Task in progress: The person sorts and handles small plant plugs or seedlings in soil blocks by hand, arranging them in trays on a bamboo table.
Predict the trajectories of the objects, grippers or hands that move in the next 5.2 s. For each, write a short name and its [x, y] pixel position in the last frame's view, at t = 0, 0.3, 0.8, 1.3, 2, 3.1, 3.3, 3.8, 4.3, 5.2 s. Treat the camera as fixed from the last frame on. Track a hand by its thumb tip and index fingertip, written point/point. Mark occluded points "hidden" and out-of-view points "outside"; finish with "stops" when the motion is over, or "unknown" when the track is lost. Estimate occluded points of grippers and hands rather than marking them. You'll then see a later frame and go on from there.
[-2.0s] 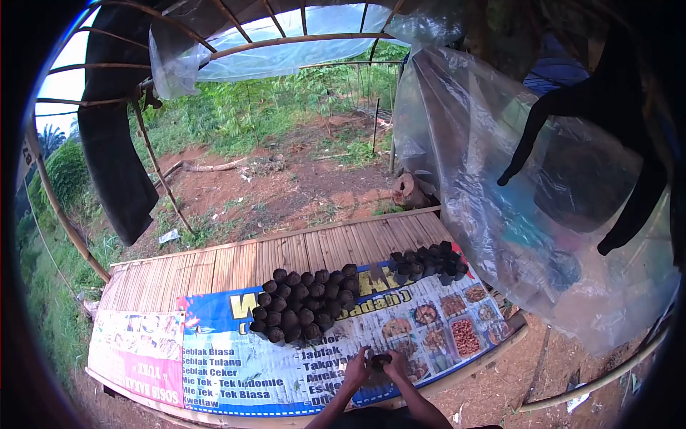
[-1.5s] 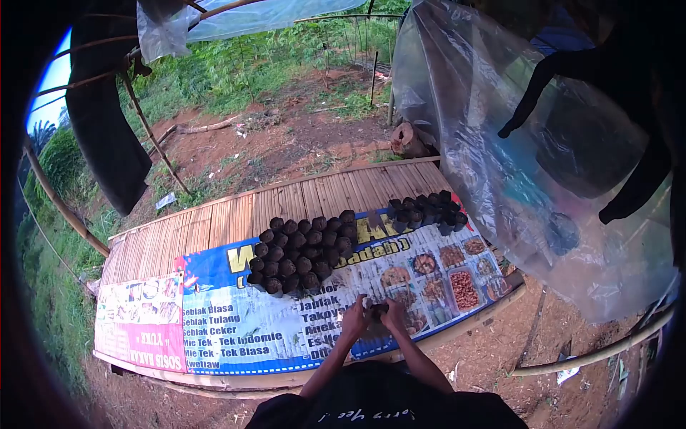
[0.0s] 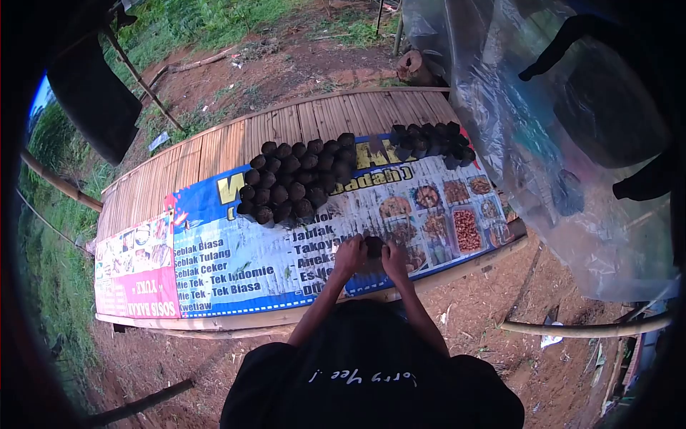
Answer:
left hand: [364, 245]/[361, 244] [364, 247]/[361, 246] [365, 246]/[361, 243] [365, 250]/[360, 249] [362, 251]/[357, 249] [367, 258]/[362, 256] [367, 256]/[363, 255] [366, 251]/[362, 249] [368, 242]/[364, 242] [364, 249]/[361, 248]

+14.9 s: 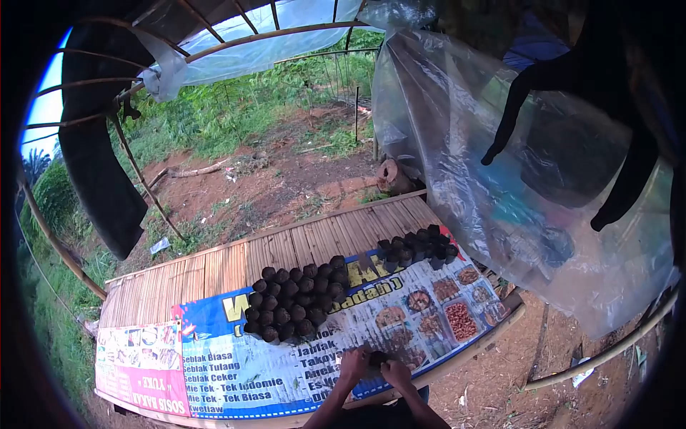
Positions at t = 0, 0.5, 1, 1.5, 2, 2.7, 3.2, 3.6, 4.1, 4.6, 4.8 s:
right hand: [381, 364]/[385, 367] [386, 356]/[391, 359] [387, 359]/[393, 359] [384, 358]/[390, 358] [386, 359]/[394, 362] [385, 355]/[390, 356] [384, 359]/[392, 361] [386, 358]/[391, 359] [387, 360]/[391, 361] [386, 351]/[391, 353] [386, 349]/[391, 350]

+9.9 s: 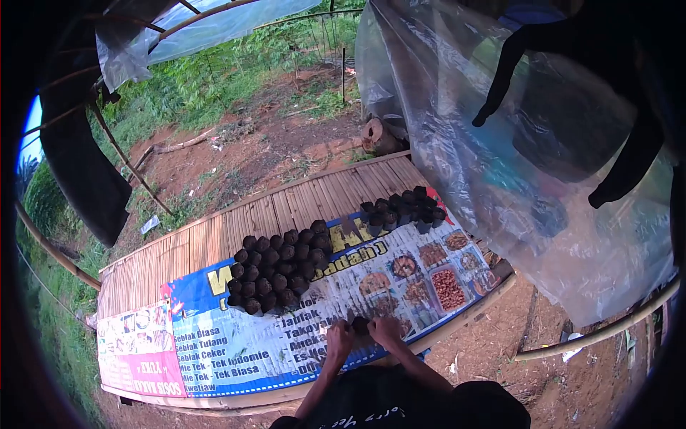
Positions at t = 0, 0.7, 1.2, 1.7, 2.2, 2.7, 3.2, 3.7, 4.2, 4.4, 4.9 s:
small black seedling polybag: [360, 326] [359, 323] [358, 322] [358, 319] [358, 313] [354, 307] [356, 309] [358, 316] [359, 321] stops
left hand: [350, 328]/[347, 328] [353, 329]/[346, 327] [349, 321]/[344, 320] [349, 321]/[345, 321] [349, 315]/[345, 315] [346, 312]/[341, 313] [344, 306]/[342, 307] [349, 319]/[345, 319] [350, 323]/[346, 323] stops
right hand: [369, 322]/[374, 325] [365, 316]/[370, 319] [363, 324]/[372, 326] [367, 315]/[372, 318] [367, 305]/[372, 309] [361, 300]/[367, 304] [365, 306]/[369, 311] [369, 312]/[373, 316] [369, 317]/[373, 319] [369, 318]/[373, 321] [371, 322]/[375, 326]

